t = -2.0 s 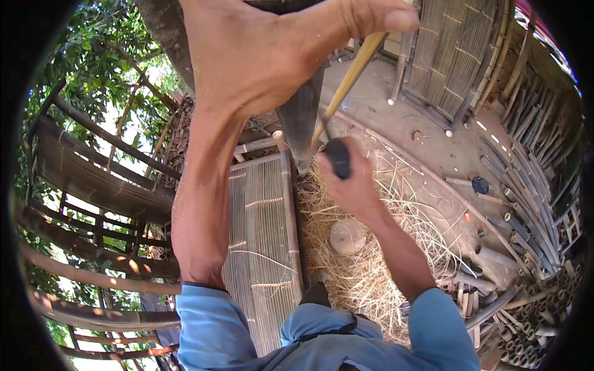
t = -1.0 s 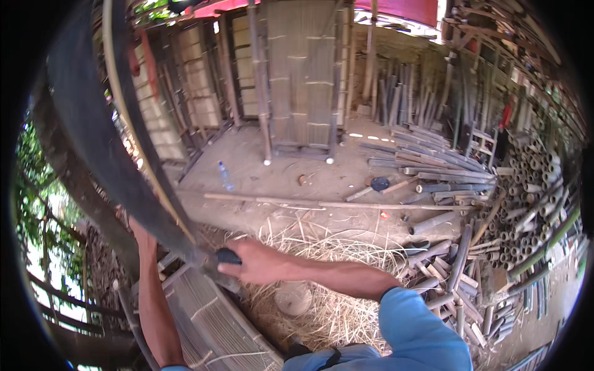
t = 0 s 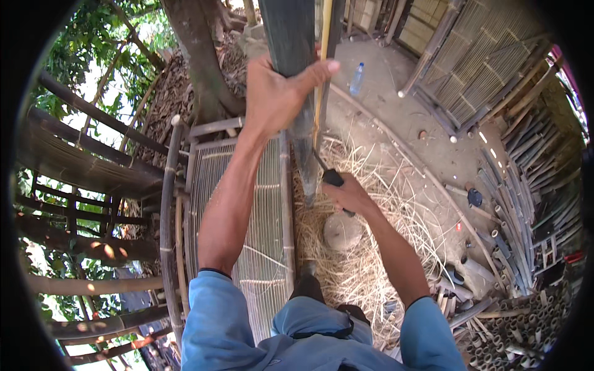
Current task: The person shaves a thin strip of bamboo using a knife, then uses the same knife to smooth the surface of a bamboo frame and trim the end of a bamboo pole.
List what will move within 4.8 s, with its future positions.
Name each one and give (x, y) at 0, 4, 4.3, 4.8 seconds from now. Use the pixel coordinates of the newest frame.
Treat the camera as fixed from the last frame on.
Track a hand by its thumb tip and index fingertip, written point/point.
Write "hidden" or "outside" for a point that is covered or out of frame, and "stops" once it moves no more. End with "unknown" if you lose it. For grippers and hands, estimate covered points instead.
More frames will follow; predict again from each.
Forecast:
black-handled knife: (325, 168) (396, 279) (407, 189) (360, 162)
thin bamboo strip: (324, 79) (370, 227) (375, 216) (346, 201)
wide dark bamboo slat: (295, 65) (317, 177) (328, 181) (308, 177)
left hand: (340, 72)/(318, 57) (401, 146)/(388, 135) (410, 149)/(389, 149) (345, 115)/(336, 126)
right hand: (322, 188)/(326, 190) (389, 300)/(394, 289) (374, 221)/(382, 194) (332, 159)/(345, 157)

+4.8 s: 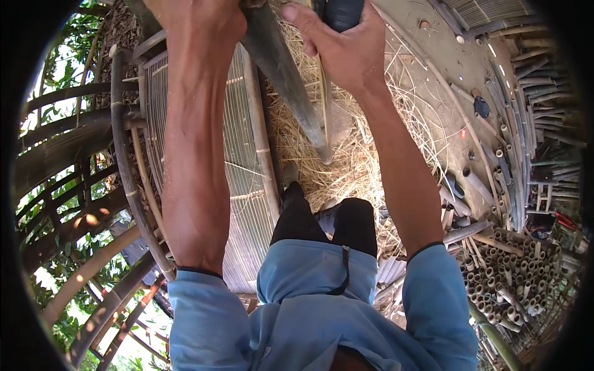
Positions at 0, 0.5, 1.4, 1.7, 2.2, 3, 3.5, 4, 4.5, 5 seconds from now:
black-handled knife: (344, 11) outside (494, 91) (476, 82) (462, 57) hidden (483, 148) (384, 190) (307, 268) (328, 222)
thin bamboo strip: (323, 79) (318, 49) (488, 78) (493, 58) (497, 19) (516, 126) (403, 127) (335, 232) (318, 234) (311, 229)
wide dark bamboo slat: (276, 60) (213, 53) hidden hidden hidden outside stops
right hand: (286, 8)/(314, 5) outside (464, 69)/(466, 85) (442, 64)/(451, 72) (411, 53)/(423, 62) unknown

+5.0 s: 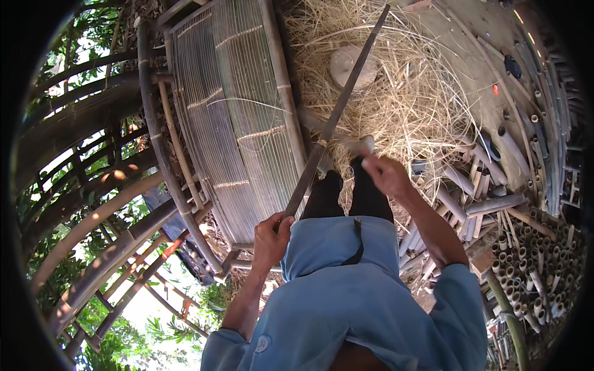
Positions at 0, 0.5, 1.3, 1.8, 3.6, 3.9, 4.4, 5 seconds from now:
black-handled knife: (342, 138) (344, 136) (339, 153) (339, 108) (328, 133) (322, 122) (349, 115) (371, 170)
thin bamboo strip: (322, 144) (323, 145) (322, 138) (295, 158) (281, 183) (277, 182) (271, 176) (254, 159)
left hand: (290, 219)/(289, 218) (293, 218)/(291, 217) (291, 214)/(294, 220) (212, 299)/(213, 310) (219, 298)/(218, 301) (212, 294)/(210, 298) (221, 280)/(205, 284) (215, 213)/(206, 216)
right hand: (363, 168)/(360, 151) (365, 166)/(361, 150) (363, 169)/(360, 155) (331, 123)/(330, 129) (346, 139)/(345, 135) (344, 134)/(343, 125) (351, 126)/(354, 121) (377, 210)/(390, 198)

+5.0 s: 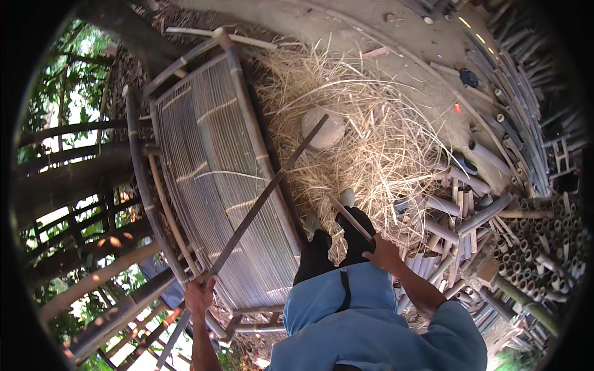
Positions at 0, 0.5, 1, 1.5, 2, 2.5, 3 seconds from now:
black-handled knife: (353, 221) (373, 236) (372, 221) (337, 164) (329, 189) (303, 159) (258, 166)
thin bamboo strip: (243, 227) (160, 128) (318, 77) (288, 117) (263, 159) (259, 182) (265, 189)
left hand: (213, 279)/(204, 282) (171, 200)/(179, 210) outside (220, 110)/(241, 107) (200, 180)/(224, 165) (212, 220)/(232, 200) (220, 235)/(237, 216)
right hand: (365, 256)/(375, 243) (372, 271)/(379, 259) (377, 249)/(381, 235) (337, 179)/(343, 166) (325, 190)/(331, 179) (307, 184)/(312, 180) (281, 197)/(286, 191)

